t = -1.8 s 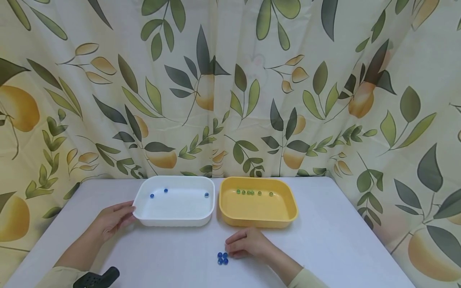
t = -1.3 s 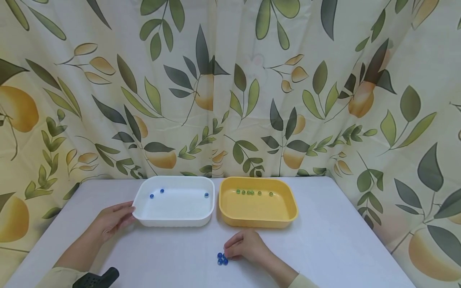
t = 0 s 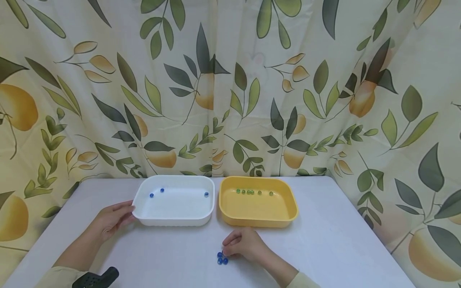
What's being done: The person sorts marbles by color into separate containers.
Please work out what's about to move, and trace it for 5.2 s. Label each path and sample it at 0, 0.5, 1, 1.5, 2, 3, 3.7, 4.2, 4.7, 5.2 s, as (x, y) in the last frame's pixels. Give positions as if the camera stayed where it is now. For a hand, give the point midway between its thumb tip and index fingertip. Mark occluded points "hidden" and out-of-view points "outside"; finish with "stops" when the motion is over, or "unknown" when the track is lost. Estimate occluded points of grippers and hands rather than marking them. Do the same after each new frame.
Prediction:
blue glass marble: (224, 254) (214, 243) (204, 226) (195, 214) (189, 208) (189, 202) (175, 191) stops
right hand: (231, 248) (222, 239) (213, 222) (204, 209) (199, 203) (198, 199) (200, 196) (200, 197) (201, 196) (213, 211)

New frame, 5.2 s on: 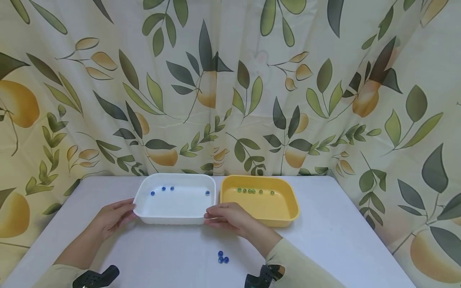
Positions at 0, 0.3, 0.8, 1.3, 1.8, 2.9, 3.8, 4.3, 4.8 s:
blue glass marble: (226, 259) (226, 259) (226, 259) (226, 259) (226, 259) (226, 258) (228, 247) (221, 236) (212, 224)
right hand: (215, 210) (229, 223) (237, 242) (237, 252) (234, 256) (235, 255) (235, 244) (230, 232) (221, 220)

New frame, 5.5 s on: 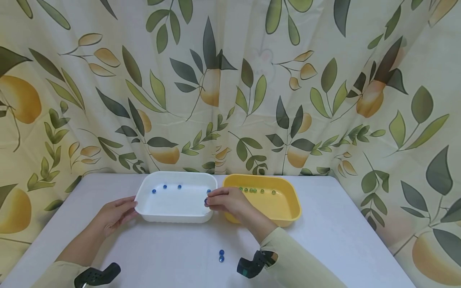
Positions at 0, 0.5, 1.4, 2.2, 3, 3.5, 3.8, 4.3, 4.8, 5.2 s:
blue glass marble: (206, 202) (202, 195) (198, 188) (174, 185) stops
right hand: (215, 197) (210, 191) (208, 185) (208, 181) (216, 190) (227, 204) (232, 214) (234, 231) (230, 242) (229, 245)

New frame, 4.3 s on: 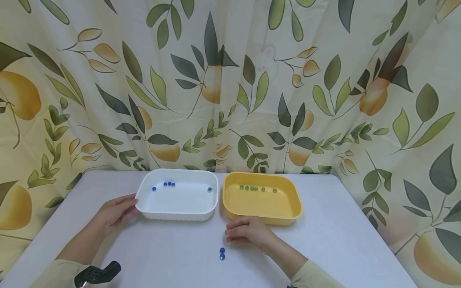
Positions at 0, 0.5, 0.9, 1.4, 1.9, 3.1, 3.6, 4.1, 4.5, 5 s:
blue glass marble: (222, 250) (222, 250) (222, 250) (222, 251) (222, 251) (224, 242) (219, 231) (212, 219) (207, 207) (204, 199)
right hand: (235, 229) (230, 241) (230, 244) (229, 246) (229, 246) (232, 237) (227, 226) (220, 213) (216, 203) (213, 195)

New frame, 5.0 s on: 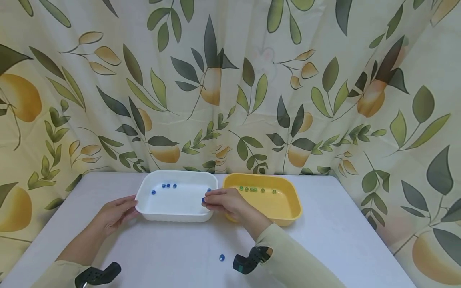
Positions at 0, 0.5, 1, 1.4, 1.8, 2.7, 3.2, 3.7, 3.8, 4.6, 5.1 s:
blue glass marble: (204, 200) (198, 197) (195, 194) (196, 190) (165, 186) stops
right hand: (212, 196) (207, 193) (204, 191) (205, 188) (207, 183) (207, 184) (213, 189) (218, 196) (220, 197) (234, 216) (238, 231)

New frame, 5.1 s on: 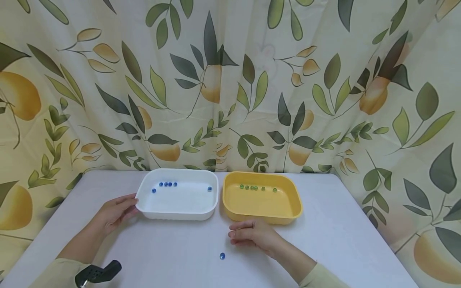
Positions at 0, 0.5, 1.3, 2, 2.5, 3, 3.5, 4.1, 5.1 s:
blue glass marble: (222, 256) (222, 256) (222, 256) (222, 256) (223, 254) (218, 243) (210, 208) (201, 188) (193, 190)
right hand: (238, 230) (234, 242) (230, 253) (230, 255) (232, 252) (226, 239) (219, 205) (211, 186) (207, 179)

